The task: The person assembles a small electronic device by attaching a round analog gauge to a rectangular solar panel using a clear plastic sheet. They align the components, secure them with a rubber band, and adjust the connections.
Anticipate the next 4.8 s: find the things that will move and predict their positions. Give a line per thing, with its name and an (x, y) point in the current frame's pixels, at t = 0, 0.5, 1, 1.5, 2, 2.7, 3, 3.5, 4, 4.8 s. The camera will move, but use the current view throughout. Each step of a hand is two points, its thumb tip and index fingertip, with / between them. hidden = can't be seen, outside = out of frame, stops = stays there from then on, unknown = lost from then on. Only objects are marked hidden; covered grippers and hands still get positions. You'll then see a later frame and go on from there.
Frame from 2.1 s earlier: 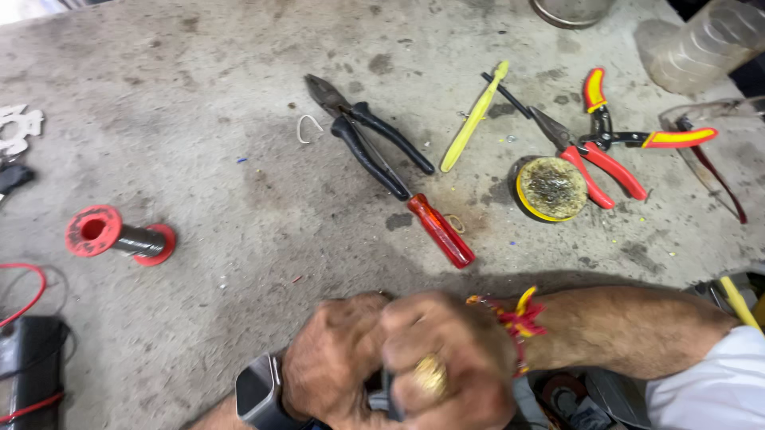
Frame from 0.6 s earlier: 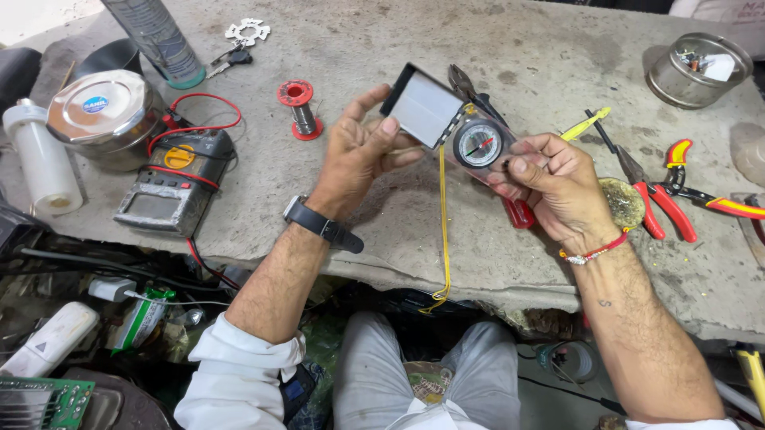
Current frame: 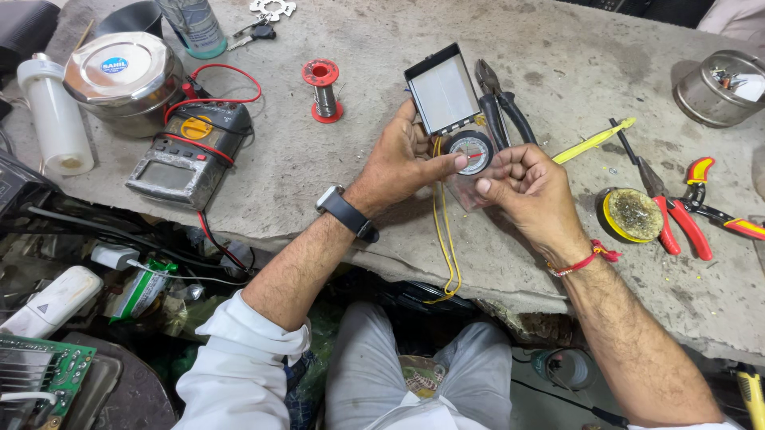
mirror compass with clear baseplate and yellow cord: (469, 152) (478, 135) (512, 56) (498, 80) (502, 73) (489, 82) (480, 87) (468, 107) (457, 108) (443, 113)
left hand: (461, 161)/(443, 101) (459, 155)/(446, 75) (487, 103)/(486, 80) (470, 117)/(471, 106) (470, 112)/(476, 104) (442, 74)/(446, 71) (438, 68)/(439, 64) (429, 82)/(427, 78) (409, 93)/(415, 86) (399, 91)/(401, 87)
right hand: (485, 181)/(491, 162) (481, 172)/(481, 156) (504, 82)/(508, 72) (491, 106)/(490, 97) (494, 105)/(490, 103) (476, 122)/(477, 112) (531, 105)/(539, 72) (528, 105)/(531, 94) (518, 115)/(527, 105) (504, 124)/(513, 99)

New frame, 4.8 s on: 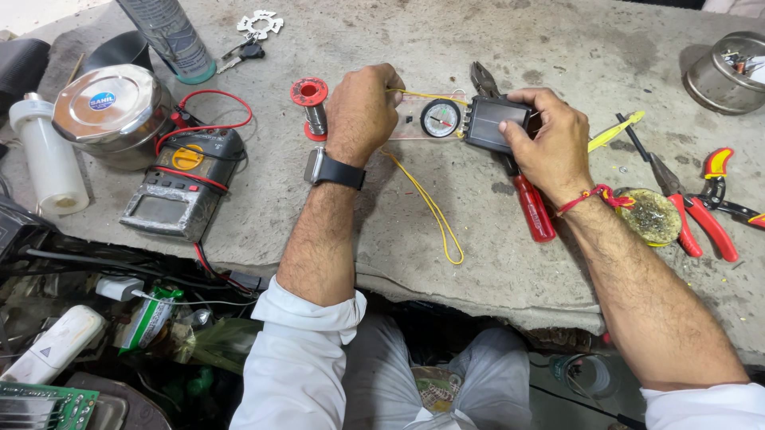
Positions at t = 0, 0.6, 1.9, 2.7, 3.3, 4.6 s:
mirror compass with clear baseplate and yellow cord: (442, 118) (424, 92) (450, 100) (455, 105) stops
black-handled combination pliers: (493, 98) (499, 129) (568, 90) stops
left hand: (395, 98)/(397, 94) (382, 96)/(374, 88) (413, 81)/(418, 69) (409, 73)/(414, 88) (410, 74)/(412, 90) (416, 98)/(409, 95)
right hand: (506, 125)/(514, 99) (481, 74)/(489, 51) (507, 121)/(511, 88) (514, 111)/(518, 90) stops

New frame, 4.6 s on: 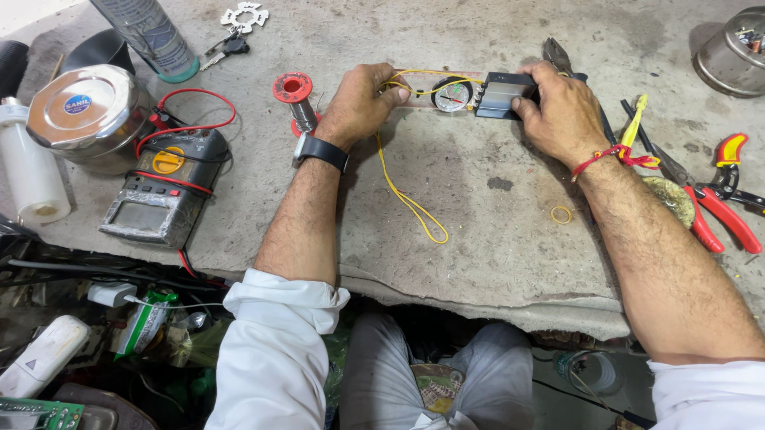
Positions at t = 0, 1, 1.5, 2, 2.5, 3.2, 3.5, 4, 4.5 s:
mirror compass with clear baseplate and yellow cord: (454, 94) (488, 83) (486, 84) (478, 94) (474, 76) (464, 81) (461, 82) (455, 75) (468, 75)
left hand: (411, 89)/(404, 86) (426, 98)/(441, 88) (425, 134)/(418, 35) (454, 119)/(455, 107) (454, 108)/(456, 99) (444, 124)/(443, 112) (443, 126)/(442, 114) (442, 122)/(443, 108) (447, 127)/(451, 109)
right hand: (515, 104)/(523, 76) (534, 6)/outside (530, 5)/outside (510, 7)/outside (513, 55)/(498, 65) (476, 120)/(473, 110) (473, 121)/(471, 112) (492, 104)/(493, 101) (519, 84)/(516, 83)

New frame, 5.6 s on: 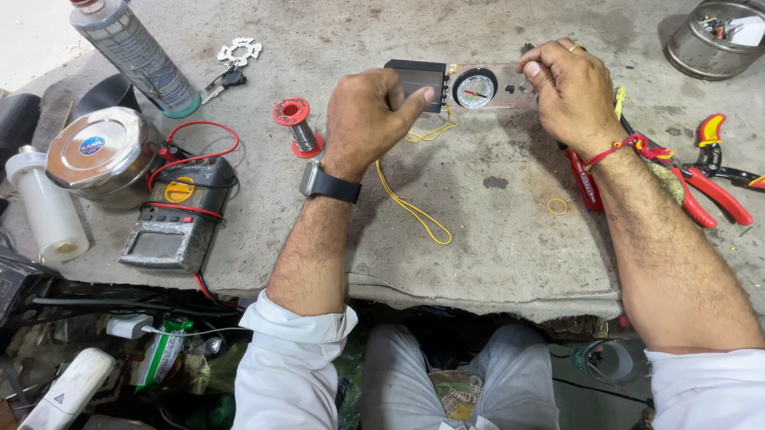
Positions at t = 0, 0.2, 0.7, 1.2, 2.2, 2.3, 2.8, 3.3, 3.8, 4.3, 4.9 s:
mirror compass with clear baseplate and yellow cord: (473, 88) (472, 90) (469, 107) (466, 108) (460, 106) (460, 107) (463, 101) (461, 101) stops
left hand: (427, 96)/(394, 111) (411, 90)/(379, 51) (402, 114)/(399, 82) (399, 114)/(402, 93) (395, 116)/(392, 93) (393, 111)/(390, 92) (396, 110)/(386, 96) (395, 115)/(387, 102) (395, 105)/(385, 96) (399, 112)/(386, 105) (398, 114)/(384, 110)
right hand: (528, 66)/(525, 67) (527, 66)/(524, 67) (517, 83)/(514, 81) (514, 85)/(511, 80) (506, 108)/(500, 80) (507, 99)/(501, 79) (512, 96)/(503, 78) (511, 100)/(500, 76) (500, 102)/(495, 81) (504, 110)/(496, 74) (500, 100)/(499, 87)

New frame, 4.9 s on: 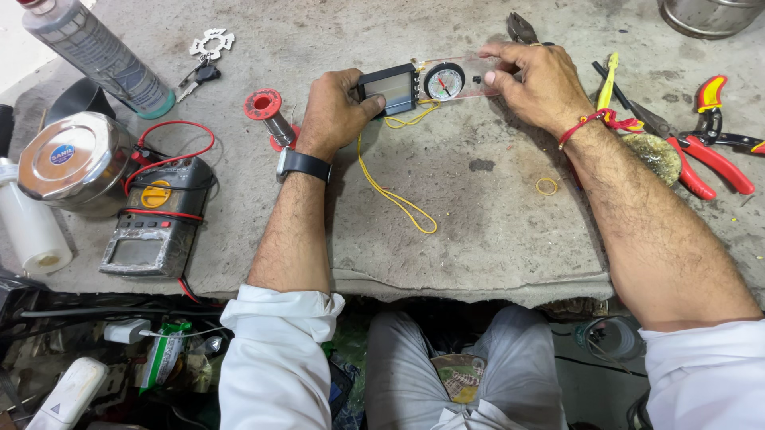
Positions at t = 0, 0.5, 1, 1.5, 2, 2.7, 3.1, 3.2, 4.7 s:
mirror compass with clear baseplate and yellow cord: (442, 81) (442, 85) (441, 78) (428, 43) (446, 35) (427, 67) (417, 75) (423, 86) (434, 51)
left hand: (384, 99)/(370, 95) (383, 103)/(370, 94) (382, 75)/(375, 70) (390, 61)/(375, 34) (421, 83)/(419, 64) (394, 64)/(389, 61) (385, 57)/(378, 53) (391, 59)/(384, 57) (404, 57)/(415, 59)
right hand: (489, 77)/(488, 63) (484, 84)/(483, 69) (483, 75)/(489, 70) (463, 69)/(461, 68) (443, 90)/(437, 87) (413, 147)/(408, 135) (435, 126)/(462, 31) (426, 128)/(452, 38) (422, 107)/(459, 51)

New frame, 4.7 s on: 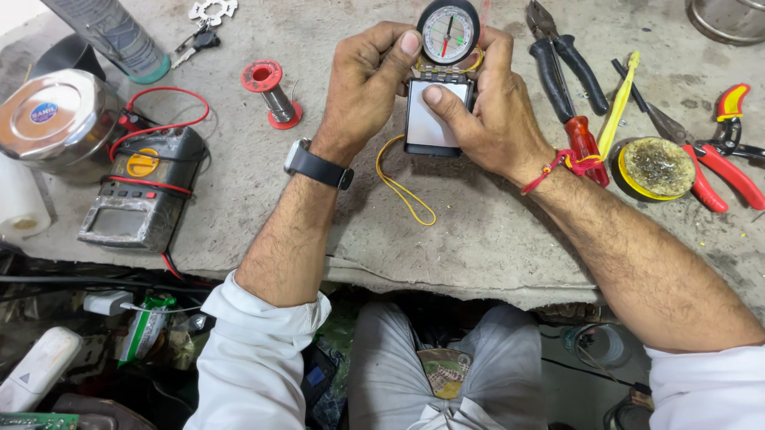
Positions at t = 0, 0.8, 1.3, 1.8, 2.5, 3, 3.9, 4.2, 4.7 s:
mirror compass with clear baseplate and yellow cord: (448, 36) (458, 45) (478, 46) (470, 50) (462, 75) (448, 66) (434, 56) (443, 54) (451, 60)
left hand: (416, 39)/(428, 42) (426, 37)/(437, 37) (450, 54)/(462, 37) (454, 60)/(465, 15) (444, 86)/(458, 27) (426, 67)/(441, 18) (391, 29)/(436, 6) (400, 33)/(439, 7) (415, 42)/(445, 17)
right hand: (430, 94)/(474, 38) (489, 34)/(474, 52) (510, 25)/(505, 32) (456, 76)/(476, 22) (445, 96)/(473, 50) (435, 93)/(469, 39) (430, 97)/(465, 41) (440, 90)/(465, 27) (437, 90)/(480, 34)

